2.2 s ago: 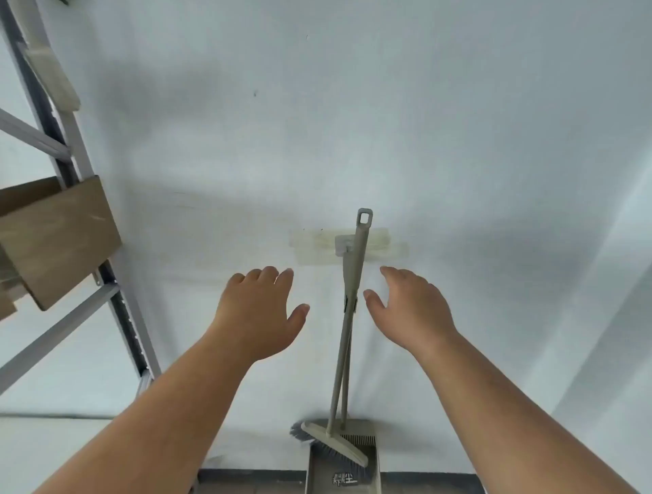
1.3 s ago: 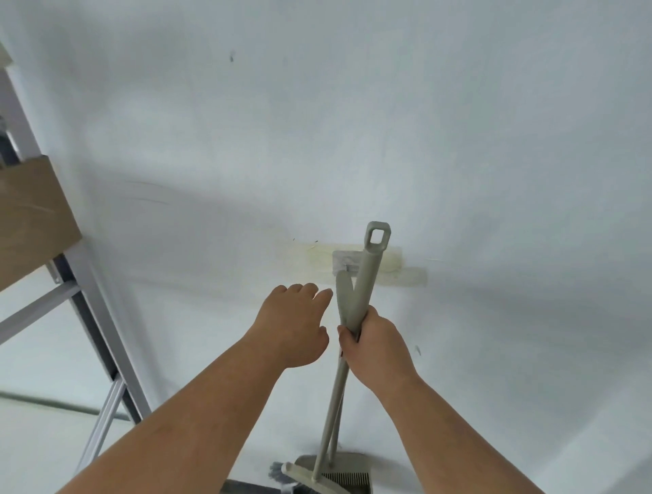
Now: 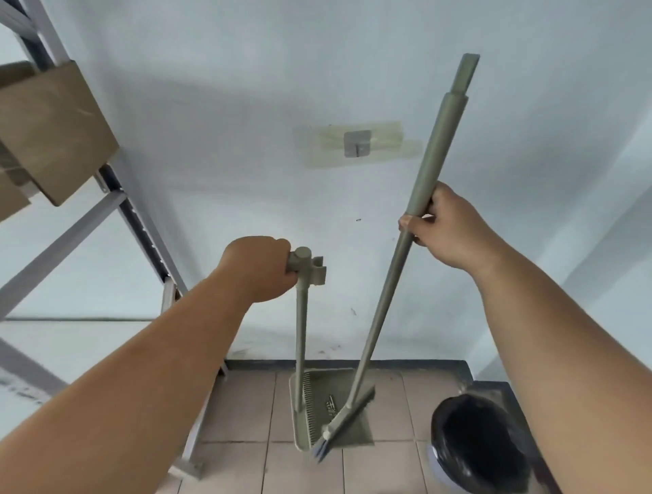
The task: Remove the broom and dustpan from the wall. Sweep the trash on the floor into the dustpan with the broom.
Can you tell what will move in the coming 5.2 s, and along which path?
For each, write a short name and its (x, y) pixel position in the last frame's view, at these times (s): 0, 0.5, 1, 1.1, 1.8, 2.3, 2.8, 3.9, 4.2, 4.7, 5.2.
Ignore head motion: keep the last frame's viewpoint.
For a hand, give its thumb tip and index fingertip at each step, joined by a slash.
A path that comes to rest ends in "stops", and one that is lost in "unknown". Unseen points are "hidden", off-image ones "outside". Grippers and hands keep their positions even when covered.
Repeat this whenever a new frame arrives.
grey-green broom: (395, 270) (389, 335) (381, 416) (383, 427) (350, 473) outside outside outside outside outside outside
long-handled dustpan: (324, 402) (318, 440) (353, 463) (353, 470) outside outside outside hidden hidden hidden hidden
left hand: (288, 267)/(274, 264) (304, 338)/(296, 336) (329, 417)/(311, 418) (333, 433)/(314, 432) outside outside unknown
right hand: (401, 217)/(410, 205) (386, 306)/(386, 294) (397, 386)/(386, 387) (389, 393)/(394, 404) (343, 471)/(344, 469) outside outside outside outside outside outside

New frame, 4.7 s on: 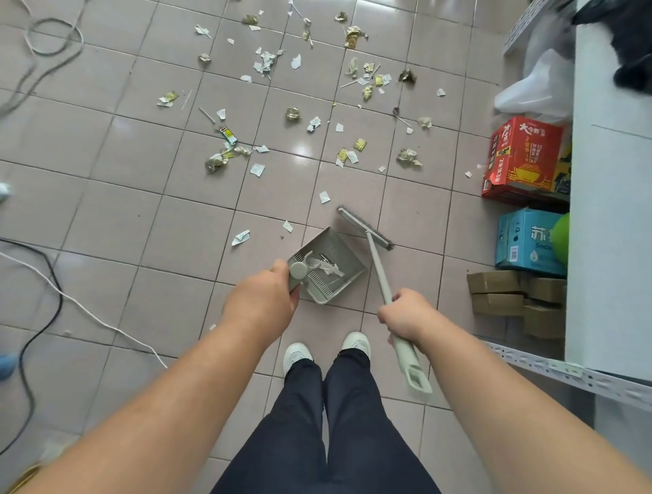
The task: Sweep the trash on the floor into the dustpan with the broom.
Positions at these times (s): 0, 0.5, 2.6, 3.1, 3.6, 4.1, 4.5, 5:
grey-green broom: (384, 285) (368, 301) (180, 488) outside (186, 490) (187, 415) (188, 440) (176, 418)
long-handled dustpan: (325, 267) (322, 285) outside outside outside outside (102, 452) (99, 431)
left hand: (296, 278)/(279, 280) (299, 293)/(286, 294) outside outside outside outside (66, 469)/(53, 477) (63, 445)/(51, 453)
right hand: (386, 315)/(387, 308) (374, 325)/(376, 323) outside outside outside (206, 434)/(198, 450) (206, 460)/(199, 471) (190, 443)/(189, 441)

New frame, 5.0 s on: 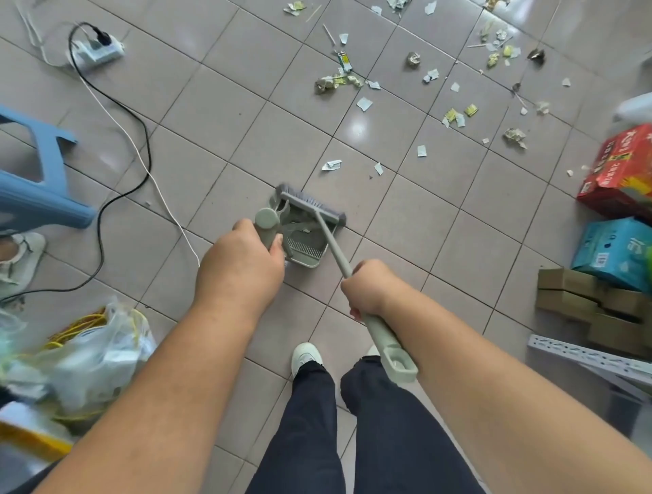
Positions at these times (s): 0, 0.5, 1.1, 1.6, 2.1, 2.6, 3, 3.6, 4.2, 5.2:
grey-green broom: (341, 261) (420, 164) (411, 149) (388, 143) (494, 97) (508, 98) (532, 78) (496, 46) outside outside
long-handled dustpan: (303, 231) (352, 157) (367, 86) (369, 64) (470, 29) (523, 9) outside outside outside outside
left hand: (274, 229)/(253, 237) (319, 149)/(298, 157) (333, 89)/(312, 92) (343, 67)/(321, 76) (447, 19)/(428, 23) outside outside outside outside outside
right hand: (352, 286)/(348, 286) (416, 191)/(417, 193) (421, 175)/(414, 174) (394, 171)/(389, 171) (492, 118)/(485, 121) (508, 118)/(501, 119) (530, 98)/(527, 96) (502, 66)/(493, 70) (400, 10)/(394, 19) outside

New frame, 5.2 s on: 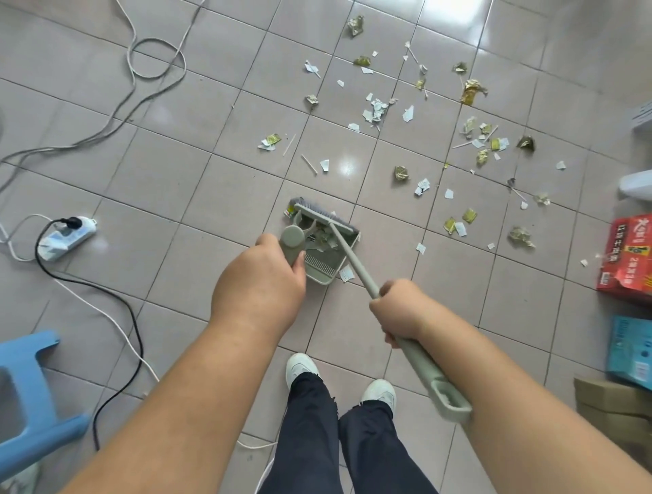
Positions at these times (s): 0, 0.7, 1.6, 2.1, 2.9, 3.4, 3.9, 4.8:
grey-green broom: (365, 277) (360, 283) (404, 303) (385, 386) (357, 393) (271, 351) (268, 404) (264, 400)
long-handled dustpan: (320, 247) (318, 254) (327, 374) (314, 415) (277, 412) (188, 421) (160, 408) (133, 461)
left hand: (297, 246)/(274, 256) (296, 251)/(273, 262) (287, 376)/(260, 396) (276, 423)/(249, 437) (246, 417)/(220, 433) (147, 437)/(124, 447) (118, 423)/(95, 444) outside
right hand: (384, 305)/(376, 305) (378, 304)/(370, 308) (420, 330)/(413, 327) (404, 413)/(396, 411) (377, 423)/(367, 424) (286, 372)/(284, 380) (290, 430)/(282, 432) (281, 424)/(279, 421)

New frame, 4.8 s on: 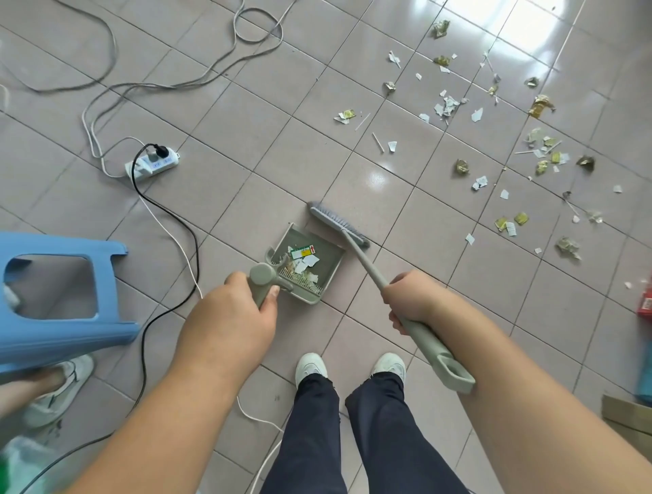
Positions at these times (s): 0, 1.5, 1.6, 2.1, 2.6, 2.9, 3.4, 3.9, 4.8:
grey-green broom: (376, 277) (402, 263) (395, 270) (378, 320) (397, 286) (409, 263) (488, 147) (462, 72) (465, 36)
long-handled dustpan: (304, 265) (305, 274) (303, 277) (294, 300) (302, 289) (332, 235) (411, 95) (415, 12) outside
left hand: (273, 281)/(248, 297) (271, 296)/(246, 311) (276, 302)/(251, 316) (277, 332)/(253, 342) (282, 315)/(258, 329) (308, 246)/(283, 260) (385, 91)/(362, 105) (393, 7)/(373, 18) outside/(382, 2)
right hand: (392, 296)/(385, 299) (424, 287)/(412, 292) (411, 292)/(401, 293) (402, 335)/(394, 342) (419, 307)/(408, 313) (433, 289)/(421, 295) (506, 165)/(496, 170) (472, 84)/(467, 96) (481, 45)/(468, 51)

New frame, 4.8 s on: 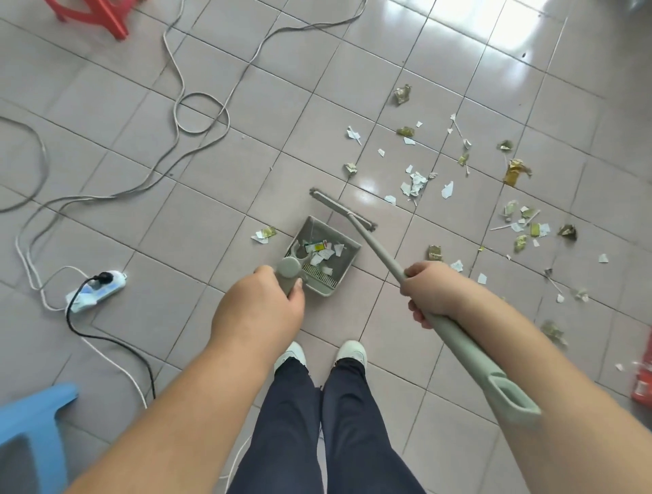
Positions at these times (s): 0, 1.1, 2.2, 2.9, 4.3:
grey-green broom: (392, 267) (294, 284) (242, 317) (343, 224) (395, 116)
long-handled dustpan: (320, 257) (204, 341) (147, 316) (268, 191) (321, 62)
left hand: (295, 274)/(274, 286) (151, 366)/(144, 379) (102, 345)/(92, 359) (188, 207)/(175, 226) (276, 65)/(263, 73)
right hand: (411, 288)/(397, 284) (309, 303)/(304, 301) (257, 341)/(257, 341) (360, 247)/(348, 244) (407, 133)/(398, 129)

